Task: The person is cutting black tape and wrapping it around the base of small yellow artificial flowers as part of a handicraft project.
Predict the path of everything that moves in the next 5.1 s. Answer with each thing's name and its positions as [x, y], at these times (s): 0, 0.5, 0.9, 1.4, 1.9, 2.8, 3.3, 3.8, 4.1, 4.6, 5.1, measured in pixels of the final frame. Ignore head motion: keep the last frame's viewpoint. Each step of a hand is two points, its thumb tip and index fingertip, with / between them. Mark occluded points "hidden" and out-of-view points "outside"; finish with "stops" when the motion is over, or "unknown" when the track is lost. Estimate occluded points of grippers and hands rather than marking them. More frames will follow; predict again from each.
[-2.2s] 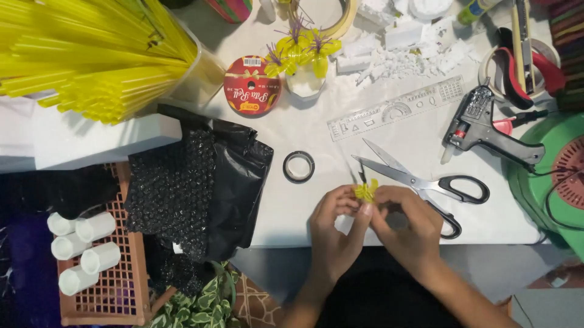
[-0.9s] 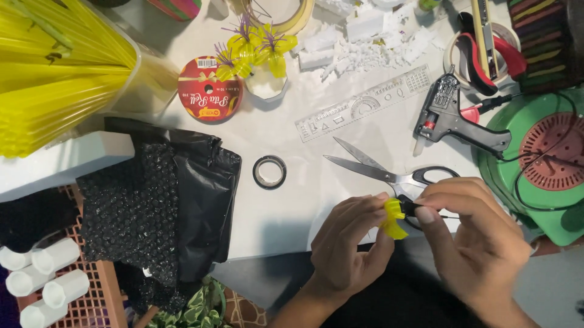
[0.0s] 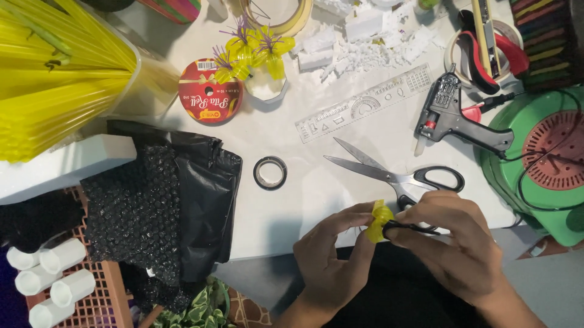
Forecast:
small yellow artificial flower with purple stamens and black-taped stem: [381, 223] [383, 232] [384, 257] [376, 251] [375, 251] [368, 217] [361, 193] [357, 155] [351, 82] stops
left hand: [374, 226]/[370, 218] [384, 236]/[370, 212] [385, 268]/[388, 241] [378, 254]/[377, 239] [369, 238]/[376, 225] [363, 227]/[365, 205] [355, 198]/[348, 189] [345, 177]/[372, 153] [338, 92]/[342, 89] [343, 87]/[343, 82] [338, 95]/[340, 85]
right hand: [399, 238]/[391, 225] [405, 253]/[405, 226] [407, 268]/[396, 247] [405, 270]/[398, 242] [385, 267]/[396, 251] [395, 216]/[386, 218] [389, 198]/[376, 196] [378, 169]/[375, 165] [369, 90]/[369, 86] [370, 100]/[365, 94] [367, 99]/[362, 100]

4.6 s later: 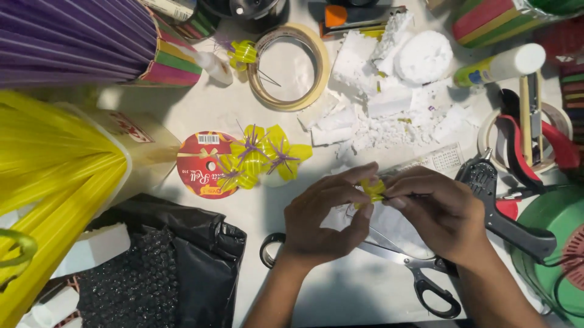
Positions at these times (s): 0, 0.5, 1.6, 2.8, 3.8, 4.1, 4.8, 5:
small yellow artificial flower with purple stamens and black-taped stem: [373, 190] [371, 189] [377, 199] [378, 199] [381, 199] [380, 195] [392, 187] [387, 187]
left hand: [368, 200]/[369, 199] [360, 201]/[365, 199] [364, 210]/[373, 214] [370, 210]/[373, 210] [379, 214]/[386, 217] [387, 218]/[391, 214] [390, 212]/[393, 196] [383, 206]/[379, 189]
right hand: [395, 201]/[390, 194] [394, 206]/[387, 205] [400, 208]/[389, 197] [386, 209]/[394, 198] [385, 210]/[383, 209] [388, 201]/[389, 197] [392, 202]/[407, 199] [388, 201]/[402, 192]

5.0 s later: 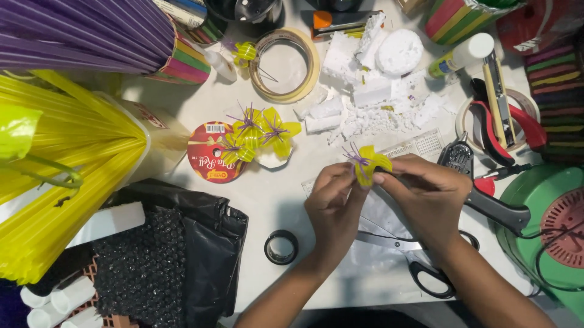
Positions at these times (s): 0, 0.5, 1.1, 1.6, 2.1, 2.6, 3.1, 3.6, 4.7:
small yellow artificial flower with purple stamens and black-taped stem: [370, 164] [367, 167] [353, 176] [363, 177] [353, 168] [350, 169] [340, 164] [332, 159] [376, 183]
left hand: [366, 181]/[364, 168] [371, 184]/[373, 173] [358, 183]/[362, 180] [361, 182]/[368, 181] [360, 177]/[362, 172] [362, 179]/[356, 171] [352, 172]/[353, 169] [348, 169]/[353, 171] [365, 186]/[365, 180]
right hand: [371, 176]/[382, 167] [374, 171]/[379, 169] [364, 183]/[365, 182] [365, 185]/[364, 180] [369, 179]/[368, 176] [362, 187]/[364, 180] [366, 184]/[366, 180] [360, 187]/[365, 176] [397, 176]/[405, 183]

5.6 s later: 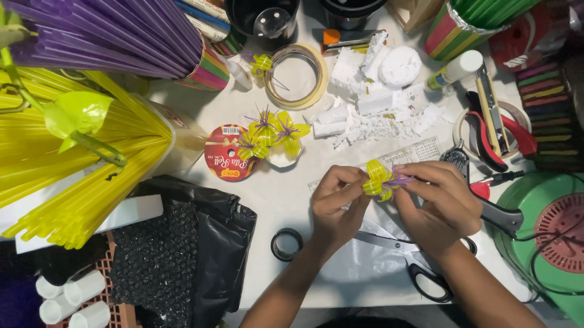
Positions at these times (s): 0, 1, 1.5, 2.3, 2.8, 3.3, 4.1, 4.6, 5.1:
small yellow artificial flower with purple stamens and black-taped stem: [379, 180] [350, 169] [287, 152] [289, 154] [288, 153] [289, 152] [290, 153] [290, 156] [289, 160]
left hand: [370, 188]/[371, 179] [301, 184]/[299, 182] [261, 174]/[241, 164] [284, 171]/[249, 149] [282, 173]/[248, 148] [281, 173]/[248, 149] [278, 175]/[248, 149] [277, 179]/[249, 150] [278, 180]/[252, 150]
right hand: [393, 171]/[403, 184] [341, 181]/[347, 177] [287, 161]/[292, 160] [288, 158]/[292, 159] [286, 157]/[286, 160] [287, 156]/[287, 160] [289, 155]/[288, 160] [288, 158]/[287, 164] [286, 160]/[285, 170]

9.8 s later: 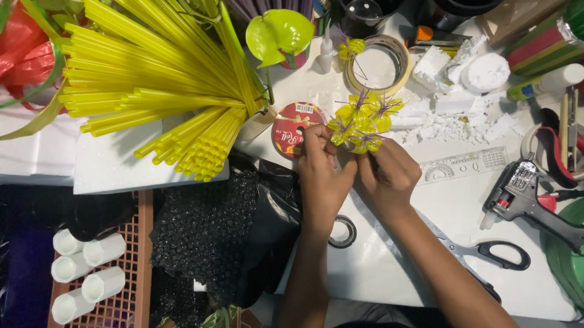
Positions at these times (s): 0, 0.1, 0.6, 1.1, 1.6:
left hand: [346, 162]/[328, 133] [347, 162]/[328, 133] [367, 165]/[318, 111] [367, 153]/[325, 113] [330, 151]/[307, 136]
right hand: [361, 142]/[360, 149] [360, 141]/[358, 142] [410, 137]/[415, 113] [378, 161]/[395, 122] [449, 231]/[431, 226]

